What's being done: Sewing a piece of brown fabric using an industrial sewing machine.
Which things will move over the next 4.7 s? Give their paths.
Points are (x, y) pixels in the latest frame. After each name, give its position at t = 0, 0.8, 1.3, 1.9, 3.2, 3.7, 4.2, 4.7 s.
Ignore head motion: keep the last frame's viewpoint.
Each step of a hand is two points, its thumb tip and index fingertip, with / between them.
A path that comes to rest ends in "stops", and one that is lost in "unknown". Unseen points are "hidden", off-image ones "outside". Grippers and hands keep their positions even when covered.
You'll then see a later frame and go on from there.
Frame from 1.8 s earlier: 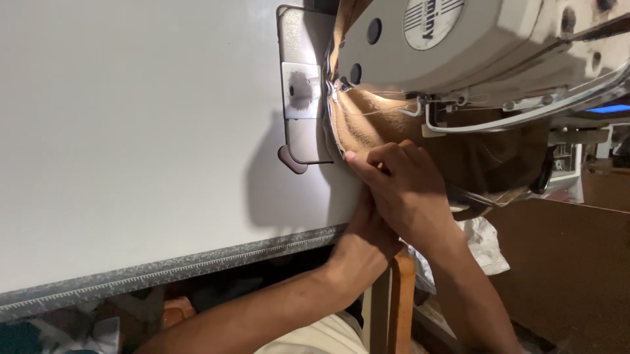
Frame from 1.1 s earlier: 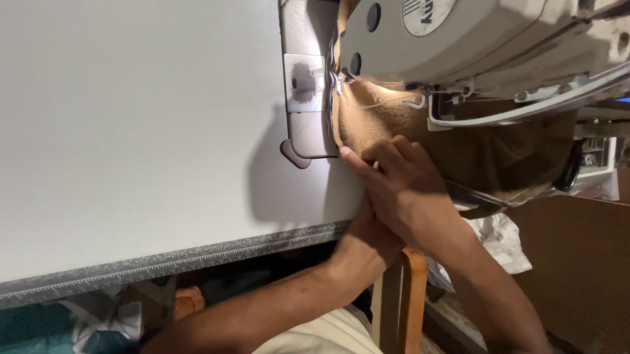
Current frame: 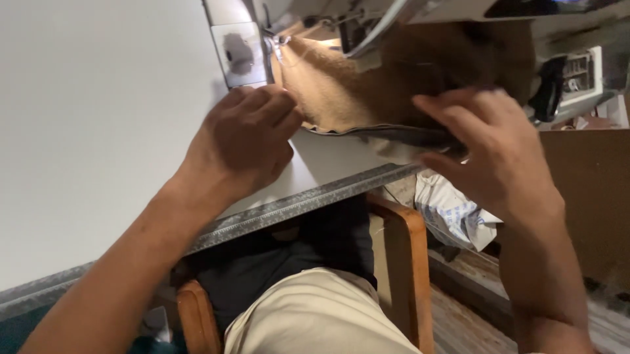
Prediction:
brown fabric garment: (394, 84) (382, 64) (390, 74) (373, 58) (320, 60) (325, 44) (323, 45) (326, 52)
left hand: (284, 138)/(297, 120) (281, 132)/(289, 119) (295, 132)/(292, 115) (288, 132)/(286, 118) (251, 113)/(258, 96) (254, 122)/(266, 104) (255, 123)/(267, 106) (256, 117)/(270, 100)
right hand: (419, 164)/(422, 101) (443, 59)/(453, 55) (386, 184)/(382, 169) (353, 103)/(358, 89) (306, 131)/(270, 103) (321, 125)/(275, 86) (319, 119)/(279, 83) (315, 120)/(274, 82)

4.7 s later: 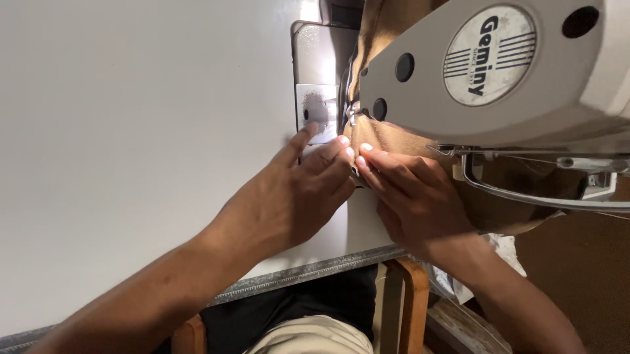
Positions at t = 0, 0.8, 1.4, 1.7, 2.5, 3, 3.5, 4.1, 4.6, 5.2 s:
brown fabric garment: (413, 146) (423, 143) (402, 132) (399, 135) (405, 120) (388, 117) (380, 113) (380, 99) (384, 103) (373, 109)
left hand: (332, 192)/(346, 176) (322, 174)/(328, 160) (321, 181)/(327, 171) (326, 187)/(335, 177) (389, 214)/(392, 194) (350, 194)/(354, 157) (380, 213)/(382, 183) (388, 229)/(399, 193) (391, 235)/(404, 202) (305, 163)/(316, 143)
right hand: (384, 201)/(357, 162) (377, 183)/(364, 141) (387, 193)/(353, 152) (385, 198)/(354, 160) (424, 141)/(408, 117) (415, 127)/(410, 115) (416, 127)/(415, 107) (335, 144)/(348, 138) (363, 161)/(324, 128) (360, 180)/(326, 140)

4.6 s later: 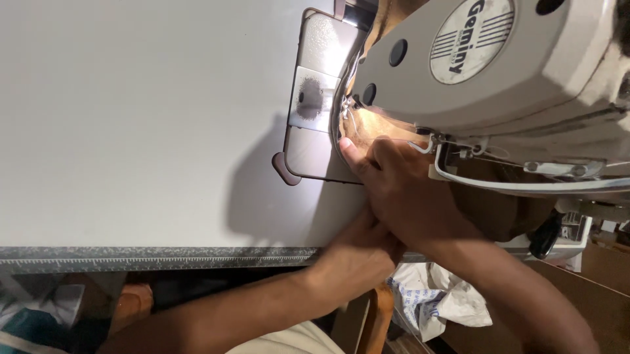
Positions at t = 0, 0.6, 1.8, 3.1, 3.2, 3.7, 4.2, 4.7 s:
brown fabric garment: (399, 130) (392, 133) (406, 144) (394, 124) (395, 126) (404, 138) (421, 144) (447, 59)
left hand: (386, 255)/(402, 225) (320, 173)/(334, 155) (323, 171)/(339, 156) (320, 147)/(334, 146) (322, 151)/(328, 148) (330, 136)/(336, 135) (328, 122)/(320, 129) (437, 6)/(423, 3)
right hand: (373, 179)/(343, 143) (368, 196)/(344, 154) (375, 191)/(351, 161) (368, 167)/(346, 145) (367, 169)/(347, 147) (364, 169)/(348, 141) (371, 170)/(364, 153) (451, 243)/(469, 230)

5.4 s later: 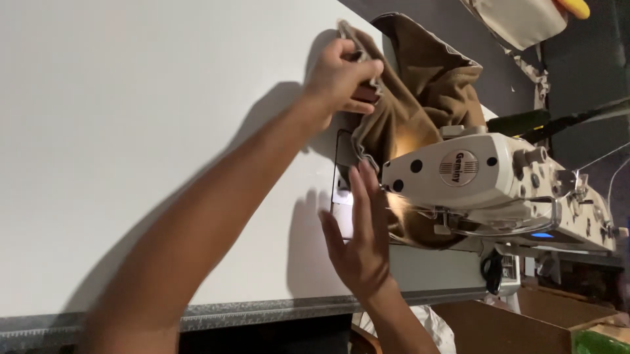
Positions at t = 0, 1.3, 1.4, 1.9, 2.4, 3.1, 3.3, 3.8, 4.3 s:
brown fabric garment: (418, 108) (407, 118) (409, 114) (399, 113) (398, 124) (286, 113) (349, 198) (389, 231) (367, 229)
left hand: (377, 66)/(365, 52) (373, 58)/(363, 37) (376, 61)/(364, 42) (374, 51)/(373, 57) (354, 32)/(349, 32) (262, 249)/(266, 241) (290, 311)/(298, 295) (378, 291)/(390, 268) (360, 295)/(364, 282)
right hand: (324, 209)/(355, 170) (346, 142)/(368, 123) (369, 142)/(374, 121) (390, 149)/(389, 127) (337, 206)/(343, 173) (402, 179)/(410, 175) (403, 220)/(411, 212) (420, 262)/(414, 250) (391, 189)/(394, 178)

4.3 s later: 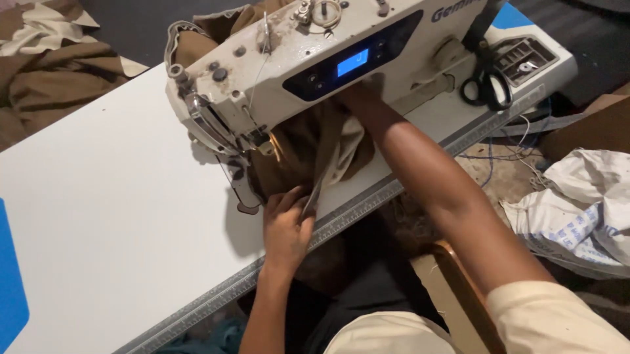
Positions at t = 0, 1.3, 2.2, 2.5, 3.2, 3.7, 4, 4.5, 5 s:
brown fabric garment: (305, 148) (369, 209) (417, 207) (387, 220) (392, 208) (389, 198) (392, 170) (408, 165) (410, 145)
left hand: (312, 214)/(310, 199) (345, 280)/(330, 246) (420, 221)/(426, 201) (417, 211)/(423, 194) (363, 311)/(340, 283) (389, 290)/(371, 272) (406, 276)/(392, 265) (478, 242)/(474, 220) (453, 193)/(447, 176)
right hand: (324, 88)/(326, 73) (440, 158)/(428, 152) unknown

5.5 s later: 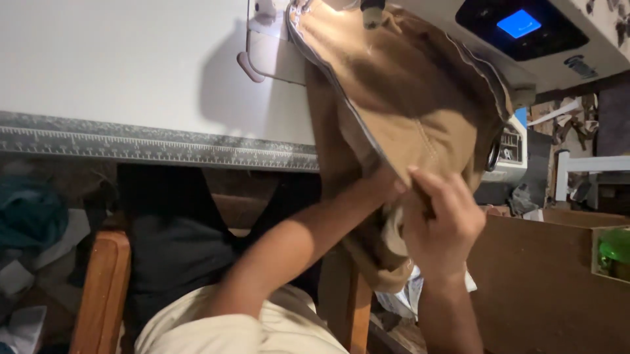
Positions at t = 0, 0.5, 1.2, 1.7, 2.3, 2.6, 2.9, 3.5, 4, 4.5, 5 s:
brown fabric garment: (404, 118) (402, 174) (370, 214) (378, 183) (374, 153) (350, 134) (357, 124) (363, 117) (368, 112) (378, 117) (381, 109)
left hand: (398, 162)/(410, 157) (383, 245)/(396, 226) (340, 323)/(347, 316) (305, 255)/(271, 214) (267, 210)/(270, 192) (251, 189)/(237, 163) (259, 143)/(259, 113) (260, 85)/(255, 61) (316, 149)/(322, 110) (320, 156)/(341, 146) (352, 182)/(362, 158)
right hand: (417, 180)/(422, 167) (460, 245)/(466, 222) outside/(436, 344) (337, 320)/(360, 294) unknown

